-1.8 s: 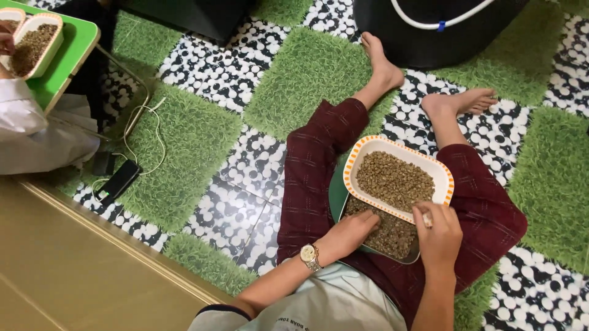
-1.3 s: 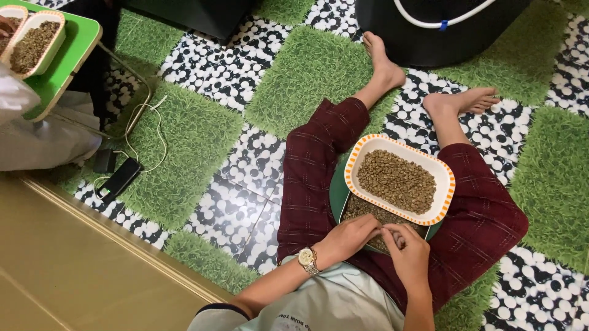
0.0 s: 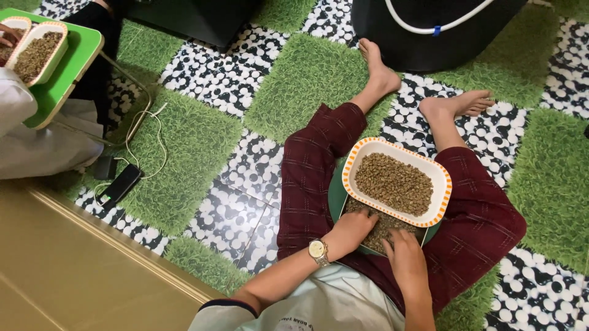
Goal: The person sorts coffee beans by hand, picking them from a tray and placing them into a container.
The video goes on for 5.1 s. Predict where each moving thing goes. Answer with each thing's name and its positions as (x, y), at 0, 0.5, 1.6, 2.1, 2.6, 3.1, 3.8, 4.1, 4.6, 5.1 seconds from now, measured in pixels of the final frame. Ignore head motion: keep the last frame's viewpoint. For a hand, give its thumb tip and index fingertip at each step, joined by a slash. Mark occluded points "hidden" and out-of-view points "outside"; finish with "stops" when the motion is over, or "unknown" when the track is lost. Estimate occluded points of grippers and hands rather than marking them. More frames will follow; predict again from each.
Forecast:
left hand: (364, 225)/(368, 218) (364, 227)/(370, 224) (384, 182)/(391, 184) (386, 168)/(392, 164) (382, 159)/(390, 157) (367, 224)/(367, 216) (373, 222)/(373, 218) (373, 221)/(372, 220) (377, 194)/(377, 195) (375, 171)/(372, 166)
right hand: (384, 243)/(390, 231) (379, 234)/(381, 232) (419, 197)/(419, 191) (420, 211)/(422, 207) (401, 235)/(405, 226) (399, 236)/(402, 225) (386, 224)/(386, 221) (393, 228)/(394, 227) (386, 229)/(387, 227) (384, 224)/(386, 221)

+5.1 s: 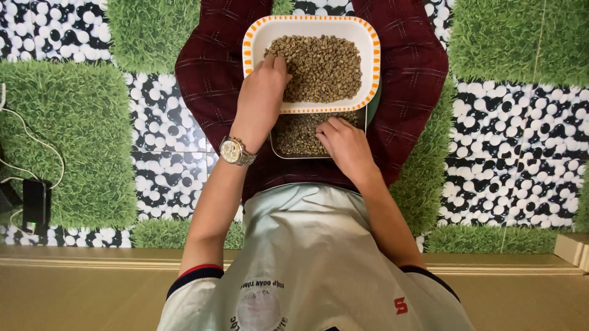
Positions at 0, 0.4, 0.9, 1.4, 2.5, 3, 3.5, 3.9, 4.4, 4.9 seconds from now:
left hand: (285, 77)/(278, 72) (296, 140)/(292, 139) (302, 141)/(311, 134) (299, 141)/(311, 133) (302, 140)/(319, 128) (300, 144)/(316, 130) (288, 131)/(300, 126) (272, 97)/(274, 94) (308, 145)/(300, 138) (301, 144)/(308, 134)
right hand: (320, 135)/(321, 131) (338, 117)/(341, 110) (326, 141)/(324, 134) (319, 139)/(321, 133) (331, 137)/(335, 138) (322, 144)/(324, 134) (321, 142)/(322, 136) (327, 127)/(327, 125) (321, 141)/(321, 134) (315, 145)/(316, 137)

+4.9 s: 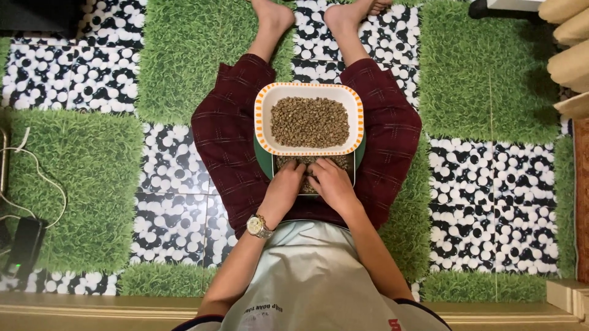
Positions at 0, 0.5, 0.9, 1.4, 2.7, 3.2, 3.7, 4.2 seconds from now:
right hand: (311, 177)/(311, 170) (311, 175)/(311, 171) (311, 172)/(309, 168) (313, 169)/(311, 166) (312, 165)/(310, 159) (315, 167)/(313, 163) (329, 165)/(329, 159) (315, 167)/(313, 157)

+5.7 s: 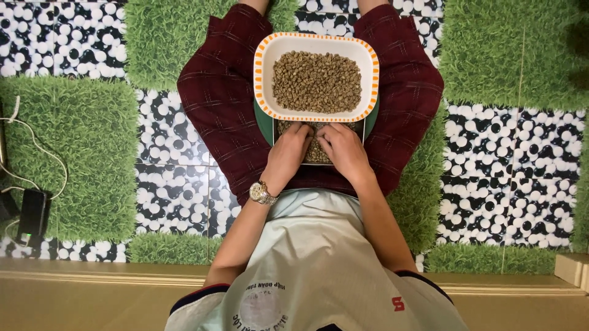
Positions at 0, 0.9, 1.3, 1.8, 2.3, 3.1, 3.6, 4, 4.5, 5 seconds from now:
left hand: (308, 139)/(309, 135) (313, 134)/(313, 133) (294, 105)/(289, 105) (304, 144)/(304, 134) (304, 140)/(307, 134) (291, 106)/(293, 104) (278, 121)/(279, 119) (293, 139)/(300, 134) (295, 142)/(303, 136) (301, 142)/(304, 136)
right hand: (322, 140)/(321, 137) (330, 119)/(335, 116) (317, 138)/(314, 130) (317, 140)/(317, 136) (321, 142)/(319, 138) (324, 144)/(323, 138) (324, 140)/(323, 133) (322, 140)/(320, 132) (317, 138)/(317, 129) (318, 137)/(317, 134)

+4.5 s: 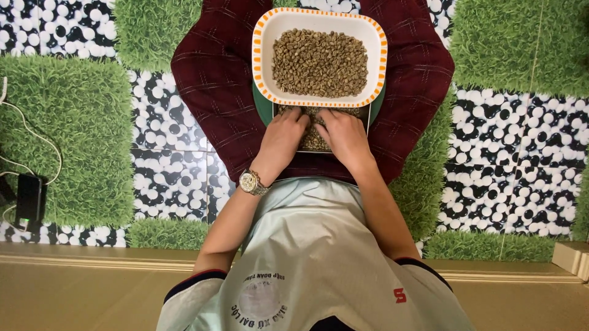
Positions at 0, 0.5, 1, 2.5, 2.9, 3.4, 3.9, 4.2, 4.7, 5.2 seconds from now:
pinch of coffee beans: hidden hidden hidden hidden (313, 120) (309, 105) hidden hidden hidden hidden
pinch of coffee beans: hidden hidden hidden hidden (322, 120) (326, 108) hidden hidden hidden hidden
left hand: (296, 129)/(305, 123) (303, 129)/(306, 123) (301, 120)/(299, 118) (310, 128)/(308, 126) (311, 124)/(313, 122) (305, 108)/(308, 103) (290, 101)/(292, 95) (314, 127)/(315, 114) (314, 123)/(317, 120) (312, 128)/(313, 121)
right hand: (320, 125)/(320, 116) (320, 124)/(320, 120) (342, 91)/(347, 86) (322, 126)/(321, 122) (323, 122)/(322, 113) (333, 107)/(330, 103) (343, 120)/(343, 114) (333, 124)/(332, 107) (329, 127)/(326, 116) (326, 130)/(322, 121)

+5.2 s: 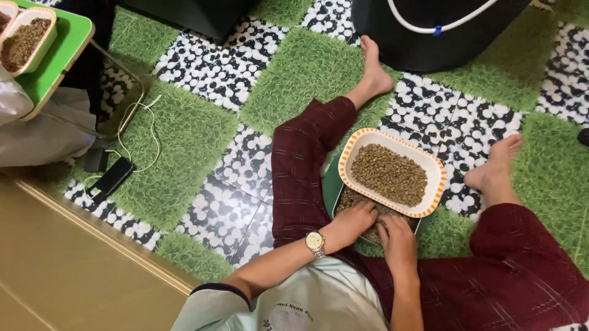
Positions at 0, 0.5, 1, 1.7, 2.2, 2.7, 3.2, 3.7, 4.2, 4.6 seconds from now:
left hand: (368, 221)/(371, 216) (367, 217)/(372, 215) (377, 219)/(373, 217) (379, 214)/(374, 214) (378, 214)/(379, 214) (391, 164)/(399, 158) (379, 217)/(372, 209) (373, 223)/(375, 210) (374, 220)/(374, 217) (380, 217)/(376, 216)
right hand: (379, 228)/(379, 219) (381, 227)/(383, 225) (383, 226)/(384, 223) (387, 223)/(386, 218) (387, 222)/(387, 216) (404, 202)/(403, 198) (403, 210)/(403, 201) (384, 225)/(386, 210) (378, 226)/(378, 219) (383, 222)/(382, 215)

